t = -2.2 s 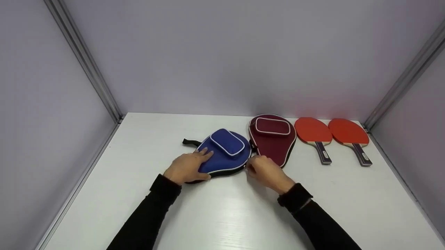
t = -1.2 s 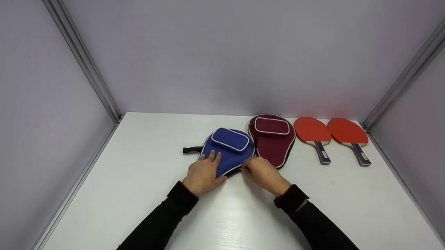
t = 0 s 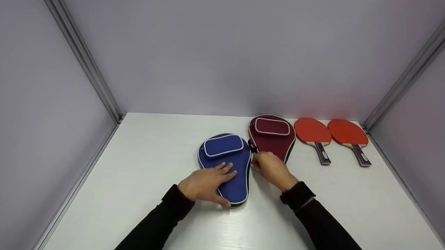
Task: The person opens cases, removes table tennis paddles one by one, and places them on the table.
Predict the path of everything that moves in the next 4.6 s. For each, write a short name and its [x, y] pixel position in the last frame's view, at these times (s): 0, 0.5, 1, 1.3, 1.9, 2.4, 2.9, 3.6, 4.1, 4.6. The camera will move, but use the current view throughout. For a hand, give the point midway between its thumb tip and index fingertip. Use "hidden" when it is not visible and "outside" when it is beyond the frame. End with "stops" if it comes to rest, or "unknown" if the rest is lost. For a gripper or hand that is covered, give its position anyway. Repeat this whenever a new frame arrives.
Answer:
blue paddle case with black lining: [227, 165] [225, 160] [221, 154] [219, 151] [213, 153] stops
left hand: [233, 187] [235, 180] [233, 171] [232, 168] [233, 166] [227, 161] [223, 159] stops
right hand: [256, 164] [254, 167] [253, 170] [253, 172] [256, 175] [254, 175] [256, 174] [255, 174] [243, 174] [243, 170]

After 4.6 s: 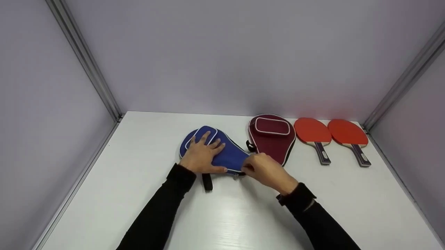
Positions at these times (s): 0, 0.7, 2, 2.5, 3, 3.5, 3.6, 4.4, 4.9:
blue paddle case with black lining: [213, 151] [217, 166] [222, 160] [221, 158] [221, 156] [219, 154] [218, 155] [211, 159] [210, 156]
left hand: [226, 156] [224, 175] [218, 165] [237, 161] [230, 153] [224, 145] [223, 143] [200, 126] [194, 130]
right hand: [243, 170] [249, 165] [247, 167] [245, 160] [242, 159] [240, 174] [239, 176] [245, 176] [249, 174]

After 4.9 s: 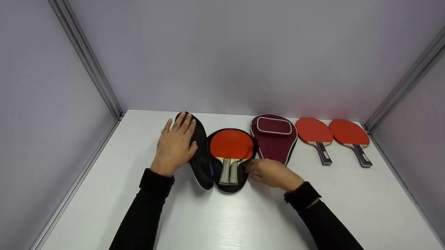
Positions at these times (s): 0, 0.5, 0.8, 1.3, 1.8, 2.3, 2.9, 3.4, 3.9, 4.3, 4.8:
red paddle with gray handle: [229, 151] [229, 151] [229, 151] [229, 151] [229, 151] [229, 151] [231, 151] [227, 145] [223, 141] [216, 136] [209, 124]
left hand: [195, 130] [190, 149] [190, 154] [198, 155] [221, 165] [233, 177] [235, 174] [230, 161] [220, 150] [210, 139] [200, 131]

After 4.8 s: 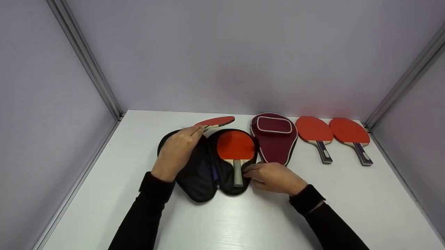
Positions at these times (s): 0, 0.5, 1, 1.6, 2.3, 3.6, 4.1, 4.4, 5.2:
red paddle with gray handle: [209, 126] [189, 118] [159, 115] [136, 121] [134, 126] [140, 126] stops
left hand: [200, 131] [181, 124] [153, 122] [132, 126] [129, 133] [131, 145] [141, 131] [160, 125] [208, 141]

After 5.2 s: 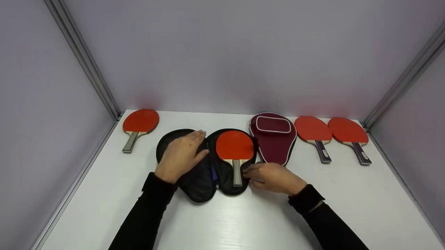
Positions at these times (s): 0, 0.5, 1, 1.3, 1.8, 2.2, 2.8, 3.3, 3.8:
red paddle with gray handle: [235, 153] [235, 153] [235, 155] [234, 155] [234, 155] [233, 153] [231, 144] [225, 140] [214, 130]
left hand: [207, 141] [231, 164] [237, 177] [236, 180] [237, 179] [235, 174] [230, 151] [218, 141] [204, 132]

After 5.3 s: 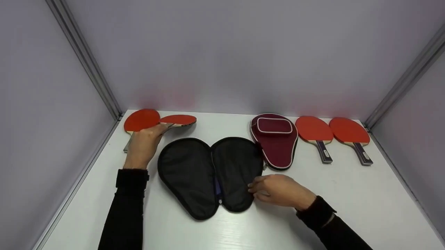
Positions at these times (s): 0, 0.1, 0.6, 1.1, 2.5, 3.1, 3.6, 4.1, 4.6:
blue paddle case with black lining: [211, 175] [212, 175] [211, 175] [211, 175] [212, 175] [219, 173] [223, 172] [228, 171] [223, 173]
left hand: [168, 129] [167, 131] [166, 139] [158, 148] [178, 136] [191, 127] [206, 130] [216, 143] [216, 147]

